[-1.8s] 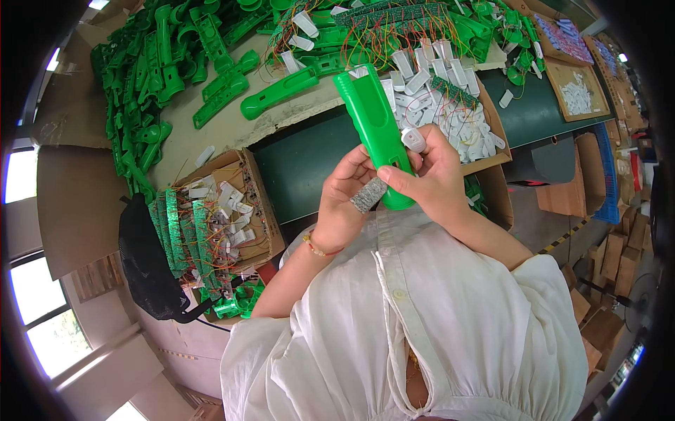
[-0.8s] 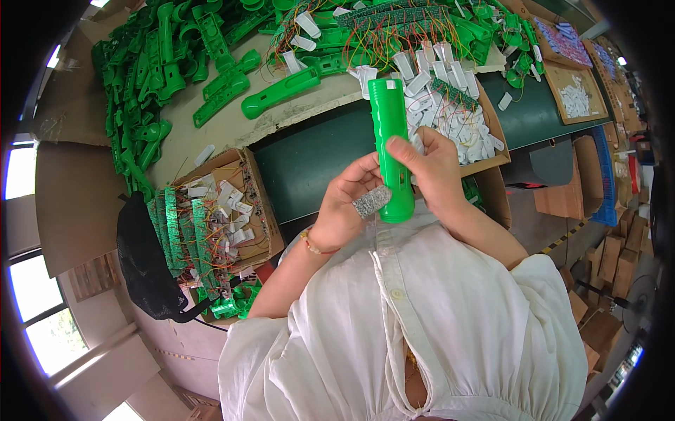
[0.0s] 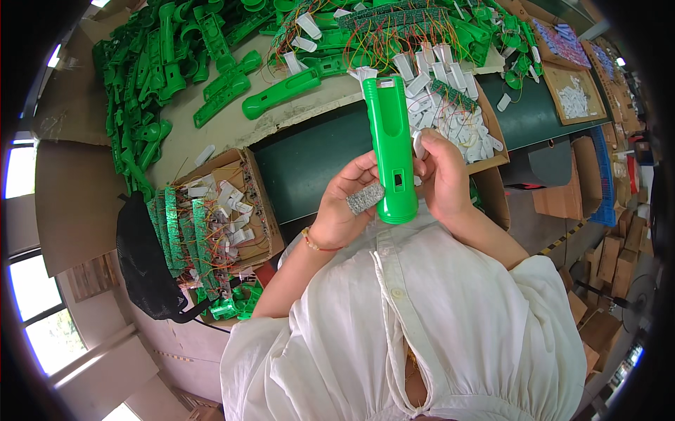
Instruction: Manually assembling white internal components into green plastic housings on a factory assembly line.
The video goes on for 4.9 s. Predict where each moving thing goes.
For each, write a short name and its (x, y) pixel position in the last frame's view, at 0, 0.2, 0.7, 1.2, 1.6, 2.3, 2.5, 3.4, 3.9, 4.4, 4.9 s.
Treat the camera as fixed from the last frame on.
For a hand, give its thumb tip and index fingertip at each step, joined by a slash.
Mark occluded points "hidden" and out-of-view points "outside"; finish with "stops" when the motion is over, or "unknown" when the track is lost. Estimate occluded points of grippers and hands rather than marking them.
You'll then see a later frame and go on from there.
green plastic housing: (391, 147) (389, 148) (387, 149) (387, 149) (370, 149) hidden hidden hidden hidden hidden hidden
green plastic housing: (282, 93) (282, 93) (282, 93) (282, 93) (282, 93) (282, 93) (282, 93) (305, 75) (331, 88) (354, 102) (370, 115)
white plastic switch slider: (419, 145) (417, 146) (415, 147) (413, 147) (402, 149) (401, 145) (387, 150) (397, 154) (403, 161) (387, 139) (372, 154)
left hand: (380, 185)/(386, 147) (377, 184)/(383, 147) (370, 177)/(386, 148) (370, 174)/(383, 150) (357, 176)/(361, 152) (183, 323)/(177, 331) (120, 310)/(110, 318) (266, 121)/(249, 90) (313, 137)/(269, 111) (340, 154)/(286, 121) (384, 165)/(360, 117)
right hand: (428, 136)/(418, 153) (427, 139)/(421, 157) (423, 140)/(422, 159) (420, 142)/(419, 160) (412, 144)/(406, 159) (401, 144)/(397, 149) (391, 152)/(383, 151) (397, 157)/(402, 152) (402, 165)/(407, 160) (386, 148)/(387, 142) (377, 150)/(375, 141)

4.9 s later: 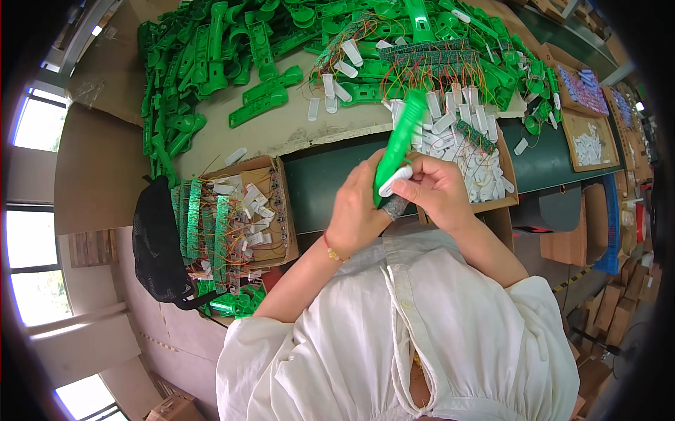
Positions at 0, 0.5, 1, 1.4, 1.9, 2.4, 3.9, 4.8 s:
green plastic housing: (398, 145) (396, 150) (364, 146) (395, 124) (359, 125) (380, 135) (379, 146) (333, 130)
white plastic switch slider: (395, 181) (397, 175) (356, 159) (369, 161) hidden hidden (364, 156) (324, 144)
green circuit board strip with wires: (476, 137) (476, 137) (470, 133) (436, 156) (416, 166) (386, 170) (391, 177) (440, 154)
left hand: (404, 193)/(389, 146) (413, 198)/(391, 148) (367, 170)/(378, 161) (409, 173)/(400, 141) (353, 125)/(376, 126) (339, 140)/(380, 128) (375, 161)/(388, 146) (344, 141)/(347, 139)
right hand: (401, 179)/(400, 170) (399, 177)/(407, 176) (473, 131)/(477, 122) (445, 159)/(448, 154) (424, 176)/(426, 152) (406, 178)/(397, 161) (402, 185)/(397, 166) (421, 178)/(431, 172)

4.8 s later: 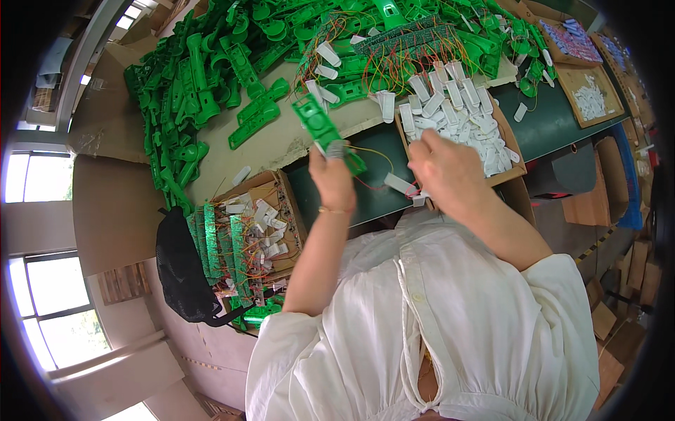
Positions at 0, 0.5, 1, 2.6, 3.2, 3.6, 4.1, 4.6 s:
green plastic housing: (326, 134) (375, 134) (379, 140) hidden hidden hidden hidden hidden
green plastic housing: (253, 126) (253, 126) (253, 126) (271, 139) (314, 99) (311, 93) (350, 94) (371, 108)
white plastic switch slider: (320, 148) (360, 164) (368, 171) hidden hidden hidden hidden hidden
white plastic switch slider: hidden hidden hidden hidden hidden hidden (448, 161) (421, 148)
green circuit board strip with wires: (433, 136) (455, 119) stops
left hand: (339, 142)/(341, 139) (379, 170)/(376, 141) (385, 182)/(376, 139) (269, 126)/(267, 122) (326, 131)/(305, 102) (328, 122)/(276, 103) (360, 131)/(287, 107) (378, 145)/(313, 117)
right hand: (419, 164)/(427, 157) (387, 179)/(376, 161) (396, 176)/(387, 150) (511, 174)/(509, 161) (498, 150)/(499, 147) (503, 143)/(503, 136) (447, 142)/(438, 135) (432, 145)/(422, 137)

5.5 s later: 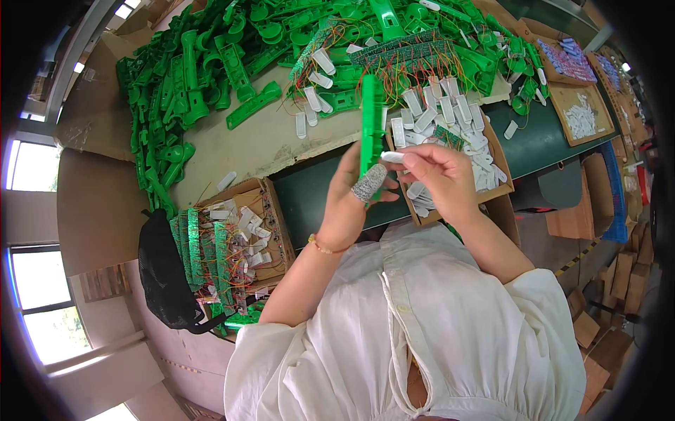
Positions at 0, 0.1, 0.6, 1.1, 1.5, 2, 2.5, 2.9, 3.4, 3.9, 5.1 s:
green plastic housing: (371, 132) (377, 144) (376, 149) (372, 147) (354, 124) (367, 118) (369, 135) (376, 141) (369, 150) (371, 149) (383, 136)
white plastic switch slider: (393, 158) (388, 169) (397, 171) (367, 171) (343, 164) (354, 155) hidden hidden hidden (357, 163) (365, 166)
green circuit board strip with wires: (448, 137) (448, 137) (448, 137) (448, 137) (436, 149) (403, 155) (378, 173) (376, 175) (375, 178) (382, 178) hidden
left hand: (382, 169)/(372, 139) (393, 180)/(386, 148) (410, 203)/(376, 140) (379, 185)/(378, 151) (386, 170)/(369, 140) (373, 147)/(373, 134) (338, 144)/(378, 139) (338, 151)/(373, 131) (349, 159)/(379, 146) (368, 168)/(381, 153) (384, 181)/(381, 144)
right hand: (408, 156)/(398, 150) (404, 168)/(399, 160) (404, 171)/(402, 168) (414, 160)/(417, 166) (435, 151)/(440, 143) (416, 169)/(415, 153) (397, 180)/(393, 165) (395, 190)/(388, 167) (391, 191)/(386, 167) (390, 191)/(387, 169) (398, 180)/(391, 161)

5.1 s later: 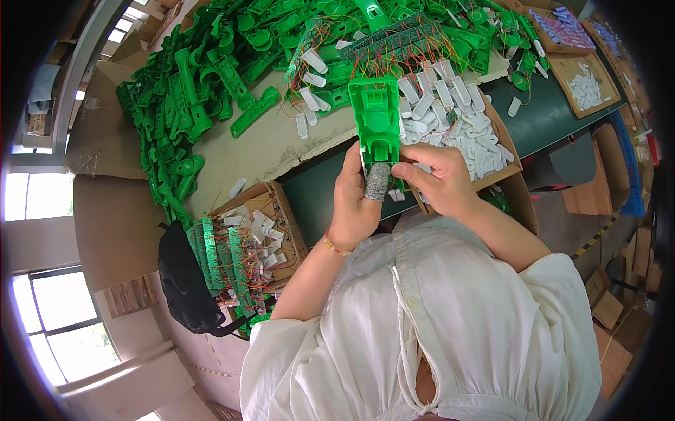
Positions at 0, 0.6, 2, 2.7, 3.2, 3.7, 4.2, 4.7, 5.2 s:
green plastic housing: (378, 128) (385, 131) (350, 119) (403, 160) (525, 177) hidden hidden hidden hidden
green plastic housing: (254, 112) (254, 112) (254, 112) (254, 112) (254, 112) (239, 126) (298, 114) (321, 136) (326, 146)
white plastic switch slider: (363, 160) (372, 162) (352, 159) (375, 175) (529, 212) hidden hidden hidden hidden
white plastic switch slider: hidden hidden hidden hidden hidden hidden hidden (448, 165) (425, 175)
left hand: (384, 172)/(377, 137) (383, 175)/(379, 137) (375, 164)/(357, 131) (397, 183)/(352, 138) (274, 124)/(251, 111) (251, 114)/(244, 119) (302, 145)/(329, 112) (326, 157)/(358, 130) (337, 169)/(361, 139)
right hand: (397, 170)/(389, 152) (403, 162)/(396, 138) (403, 170)/(420, 140) (397, 174)/(396, 144) (542, 200)/(522, 163) (503, 165)/(500, 152) (497, 141)/(496, 136) (445, 171)/(449, 163) (429, 181)/(432, 178)

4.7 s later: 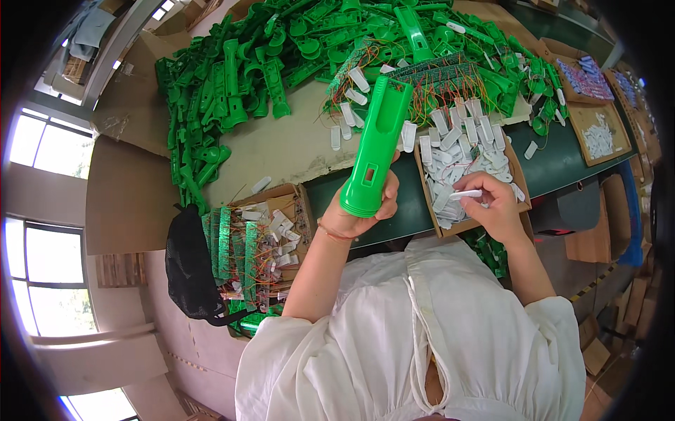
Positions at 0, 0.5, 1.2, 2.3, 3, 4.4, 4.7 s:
green plastic housing: (377, 145) (379, 156) (432, 166) (400, 155) (407, 145) (415, 159) (419, 153)
white plastic switch slider: (466, 194) (446, 199) (430, 190) (375, 184) (381, 170) (389, 171) (390, 171)
green circuit board strip with wires: hidden hidden hidden (469, 159) (435, 175) (406, 186) (411, 186)
left hand: (363, 169)/(393, 149) (371, 181)/(394, 158) (432, 215)/(420, 175) (409, 187)/(400, 167) (405, 163)/(404, 150) (395, 176)/(414, 158) (402, 180)/(415, 162)
right hand: (463, 199)/(467, 192) (449, 205)/(452, 203) (435, 188)/(431, 189) (469, 161)/(473, 153) (439, 189)/(442, 170) (416, 198)/(414, 180) (424, 198)/(434, 174)

